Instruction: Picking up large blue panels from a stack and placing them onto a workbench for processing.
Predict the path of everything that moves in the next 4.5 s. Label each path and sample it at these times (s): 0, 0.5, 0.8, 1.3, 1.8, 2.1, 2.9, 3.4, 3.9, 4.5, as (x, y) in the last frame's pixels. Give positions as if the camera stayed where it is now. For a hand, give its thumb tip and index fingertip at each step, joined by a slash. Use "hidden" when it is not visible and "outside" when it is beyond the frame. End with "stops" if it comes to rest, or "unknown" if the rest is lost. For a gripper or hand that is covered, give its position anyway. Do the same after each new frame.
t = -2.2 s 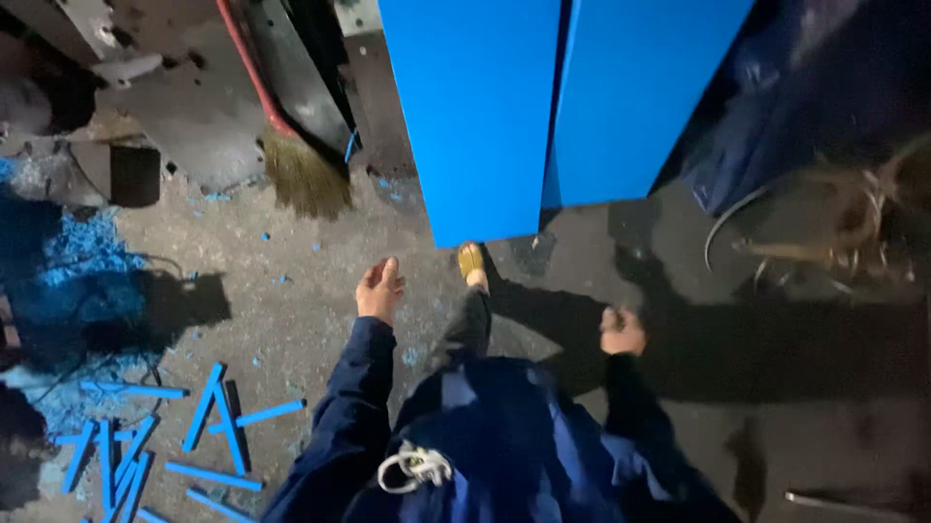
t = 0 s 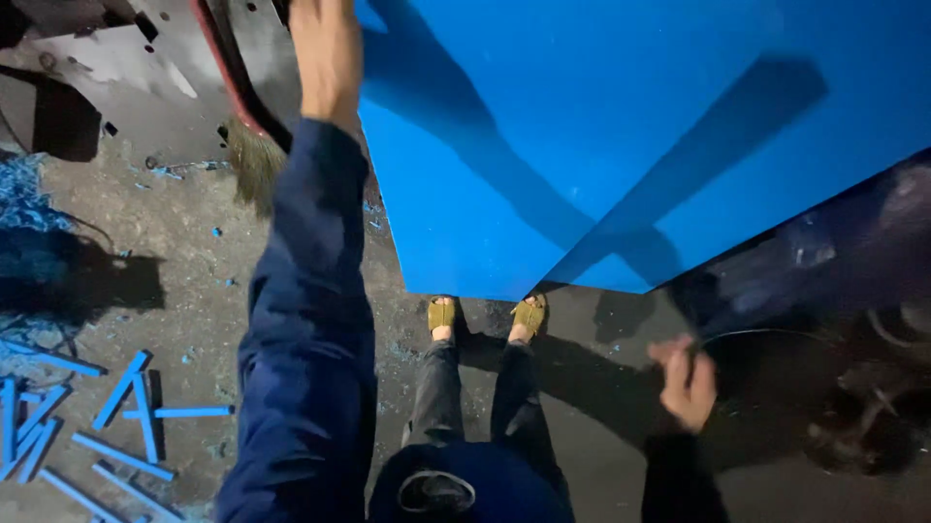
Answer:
long blue plastic panel: hidden (534, 344) (487, 417) (467, 502) outside outside (263, 506) outside outside outside
right hand: (682, 359)/(685, 344) (781, 372)/(719, 371) (699, 397)/(640, 399) (602, 427)/(594, 430) (496, 443)/(482, 436) (421, 452)/(423, 432) (380, 374)/(385, 369) (198, 384)/(224, 378) (51, 459)/(72, 455) outside

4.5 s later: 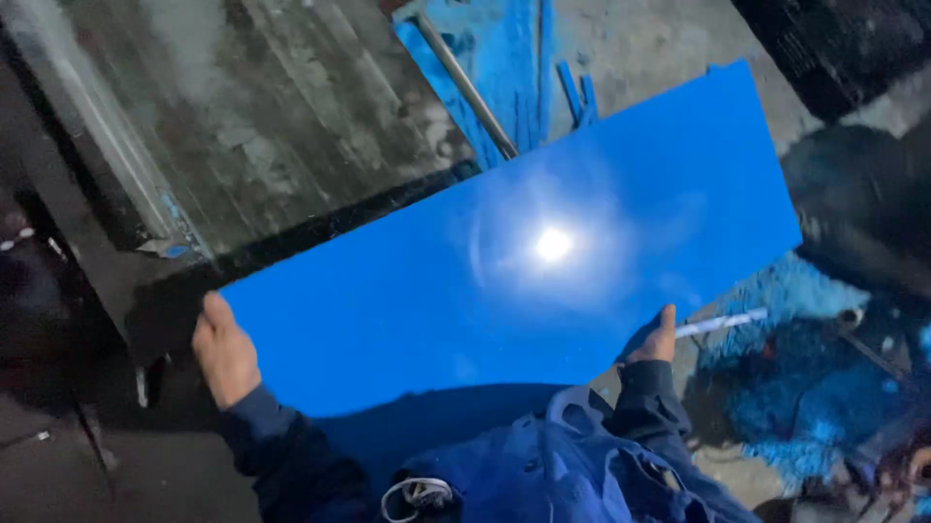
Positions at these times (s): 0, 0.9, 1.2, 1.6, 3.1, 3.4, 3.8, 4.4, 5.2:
long blue plastic panel: (516, 276) (422, 8) outside outside outside outside outside hidden hidden
left hand: (212, 294)/(231, 308) (233, 287)/(247, 298) (291, 169)/(304, 195) outside (145, 183)/(121, 211) stops
right hand: (673, 303)/(655, 285) (565, 83)/(555, 98) (576, 52)/(570, 61) (570, 53)/(570, 66) (464, 214)/(498, 164) stops

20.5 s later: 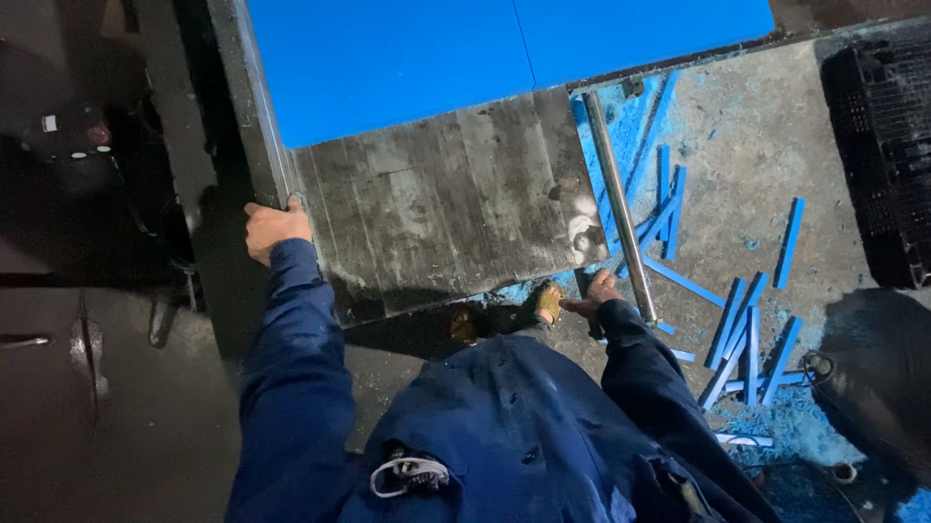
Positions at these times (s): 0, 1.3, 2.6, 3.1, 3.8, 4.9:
square blue plastic panel: hidden (411, 126) (466, 238) (482, 238) (666, 149) outside
left hand: (292, 197)/(253, 215) (297, 202)/(257, 219) (437, 188)/(401, 147) (385, 271)/(346, 272) (566, 165)/(535, 150) unknown
right hand: (560, 305)/(609, 268) (585, 303)/(604, 277) (559, 295)/(554, 297) (596, 280)/(590, 282) (761, 199)/(750, 201) (918, 85)/outside

